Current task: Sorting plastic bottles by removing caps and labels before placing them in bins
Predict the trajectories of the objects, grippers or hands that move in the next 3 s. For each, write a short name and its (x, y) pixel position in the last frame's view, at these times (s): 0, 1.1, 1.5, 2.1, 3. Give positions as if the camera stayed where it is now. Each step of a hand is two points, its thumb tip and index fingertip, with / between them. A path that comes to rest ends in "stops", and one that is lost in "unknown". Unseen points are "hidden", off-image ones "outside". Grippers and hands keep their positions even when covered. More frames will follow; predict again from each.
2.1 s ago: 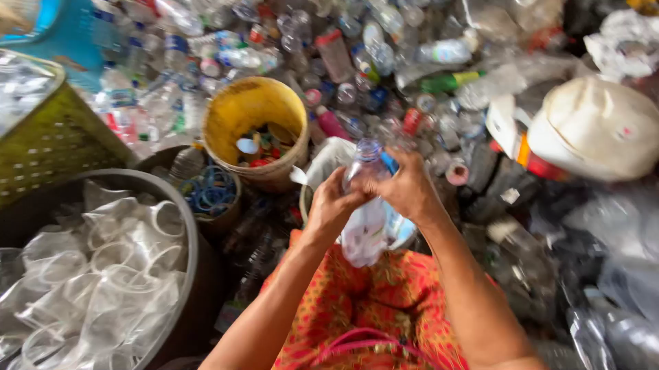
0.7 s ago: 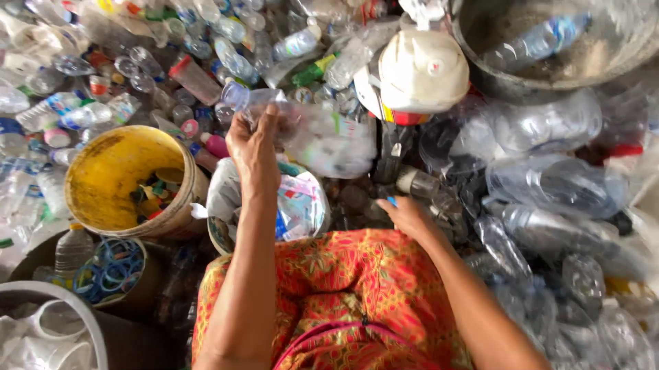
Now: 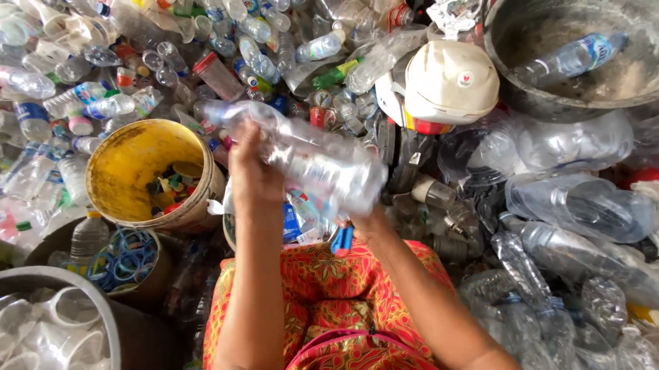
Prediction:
blue utility knife: (343, 236) (330, 176) (367, 197) (318, 190) outside
clear plastic bottle: (304, 159) (286, 155) (197, 172) (227, 178) outside
left hand: (249, 116)/(262, 127) (278, 131)/(273, 138) (136, 158)/(146, 166) (186, 163)/(192, 172) outside
right hand: (330, 187)/(340, 191) (301, 177)/(305, 181) (350, 177)/(351, 182) (298, 172)/(294, 171) outside

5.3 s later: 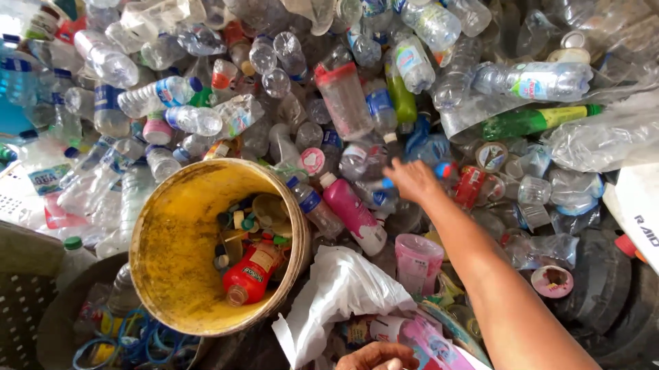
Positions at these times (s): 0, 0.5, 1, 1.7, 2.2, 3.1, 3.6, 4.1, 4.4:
blue utility knife: (412, 178) outside outside hidden outside outside outside outside outside
Pure Life water bottle: (427, 154) (381, 366) outside outside outside outside outside outside outside
blue Pure Life label: hidden (370, 319) outside outside outside outside outside outside outside
left hand: (398, 360)/(407, 355) outside/(391, 336) outside outside outside outside unknown
right hand: (403, 180)/(393, 175) outside outside unknown

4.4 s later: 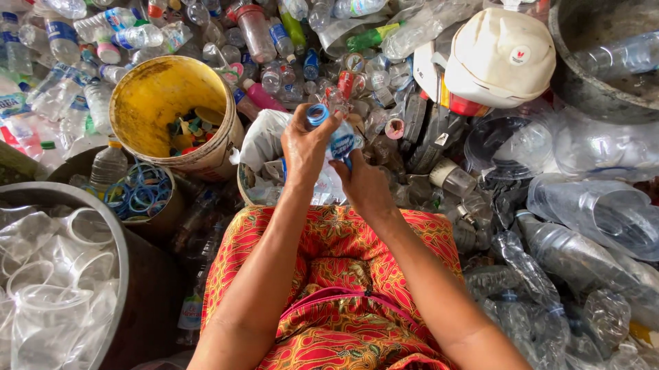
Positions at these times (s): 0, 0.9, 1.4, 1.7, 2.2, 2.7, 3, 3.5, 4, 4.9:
blue utility knife: (347, 161) (356, 230) (453, 197) (395, 155) (374, 155) (473, 188) (568, 261) (513, 282) (235, 264) (166, 363)
Pure Life water bottle: (332, 152) (352, 167) (308, 149) (340, 163) (336, 173) (424, 195) (497, 236) (517, 249) (205, 321) outside
blue Pure Life label: (343, 144) (338, 151) (437, 137) hidden hidden hidden hidden hidden hidden hidden
left hand: (343, 117)/(327, 112) (318, 96)/(319, 100) (294, 103)/(281, 103) (329, 114)/(321, 117) (343, 137)/(327, 111) (461, 172)/(447, 168) (471, 277)/(463, 265) (439, 283)/(434, 265) (220, 367)/(201, 364) outside
right hand: (334, 159)/(346, 166) (358, 174)/(358, 174) (436, 174)/(450, 176) (380, 154)/(382, 151) (346, 159)/(351, 145) (435, 185)/(446, 180) (533, 234)/(540, 239) (514, 266)/(517, 239) (206, 303)/(228, 293) outside

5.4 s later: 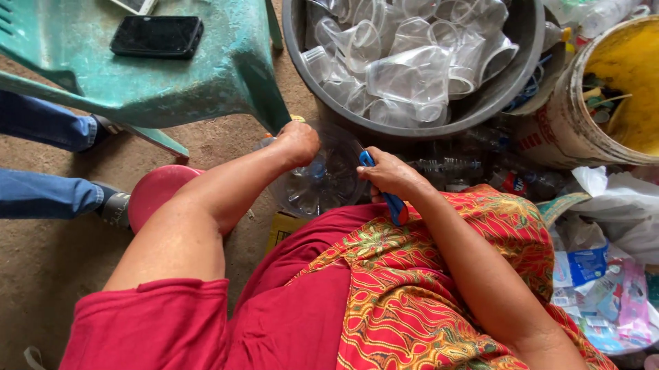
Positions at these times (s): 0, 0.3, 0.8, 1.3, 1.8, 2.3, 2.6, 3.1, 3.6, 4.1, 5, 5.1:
blue utility knife: (379, 183) (406, 174) outside outside outside outside outside outside outside outside outside outside
Pure Life water bottle: (309, 170) (331, 170) (597, 331) hidden hidden hidden hidden hidden hidden hidden hidden hidden
left hand: (308, 142)/(303, 146) (328, 171)/(327, 158) (560, 306)/(598, 284) outside outside outside outside outside outside (653, 328)/(646, 316) outside outside
right hand: (358, 173)/(361, 162) (386, 165)/(388, 165) outside outside outside outside outside outside outside outside outside outside

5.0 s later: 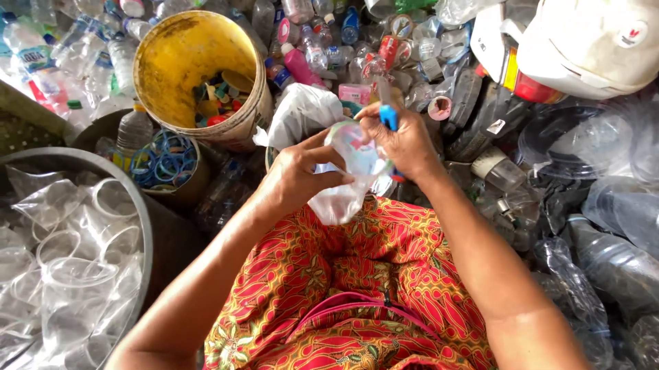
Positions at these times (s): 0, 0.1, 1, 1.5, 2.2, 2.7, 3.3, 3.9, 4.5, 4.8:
blue utility knife: (389, 121) (388, 122) (376, 182) (366, 137) (354, 138) (339, 139) (359, 135) (403, 131) (408, 164) (414, 139)
clear plastic cup with green rim: (348, 164) (338, 151) (328, 151) (311, 157) (293, 114) (298, 119) (308, 133) (351, 136) (354, 142) (357, 148)
left hand: (353, 181)/(349, 170) (338, 167)/(336, 161) (333, 180)/(323, 165) (314, 187)/(310, 185) (308, 145)/(302, 139) (308, 152)/(304, 149) (322, 164)/(315, 163) (349, 171)/(345, 162) (361, 173)/(348, 167) (352, 177)/(337, 176)
right hand: (362, 120)/(360, 117) (378, 123)/(375, 120) (362, 162)/(359, 167) (356, 143)/(349, 148) (354, 146)/(344, 142) (342, 151)/(349, 143) (369, 139)/(371, 138) (375, 141)/(382, 143) (386, 148)/(387, 157) (392, 140)/(394, 145)

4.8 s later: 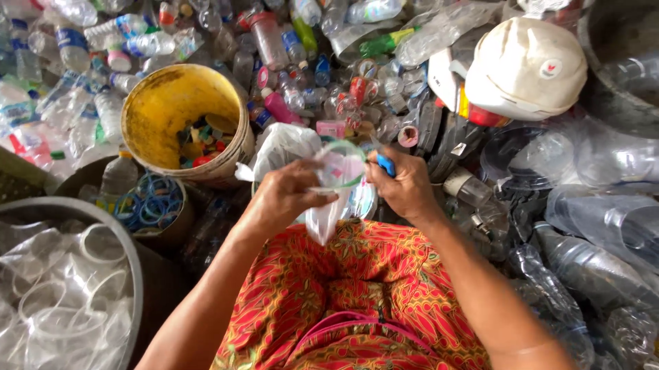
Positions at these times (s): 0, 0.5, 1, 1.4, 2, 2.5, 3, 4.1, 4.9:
blue utility knife: (384, 163) (356, 165) (379, 171) (385, 150) (360, 163) (366, 165) hidden (394, 172) (343, 186)
clear plastic cup with green rim: (336, 175) (305, 160) (307, 151) (348, 177) (339, 163) (335, 166) (328, 163) (354, 184) (311, 172)
left hand: (334, 200)/(320, 201) (305, 202)/(300, 192) (314, 184)/(309, 179) (343, 187)/(326, 144) (328, 155)/(333, 145) (304, 155)/(313, 137) (303, 159)/(313, 136) (355, 182)/(347, 183) (334, 187)/(329, 199)
right hand: (365, 166)/(367, 170) (343, 182)/(351, 188) (356, 147)/(349, 160) (361, 158)/(365, 146) (362, 173)/(361, 166) (371, 188)/(377, 168) (361, 175)/(362, 162) (384, 153)/(383, 152) (366, 192)/(350, 186)

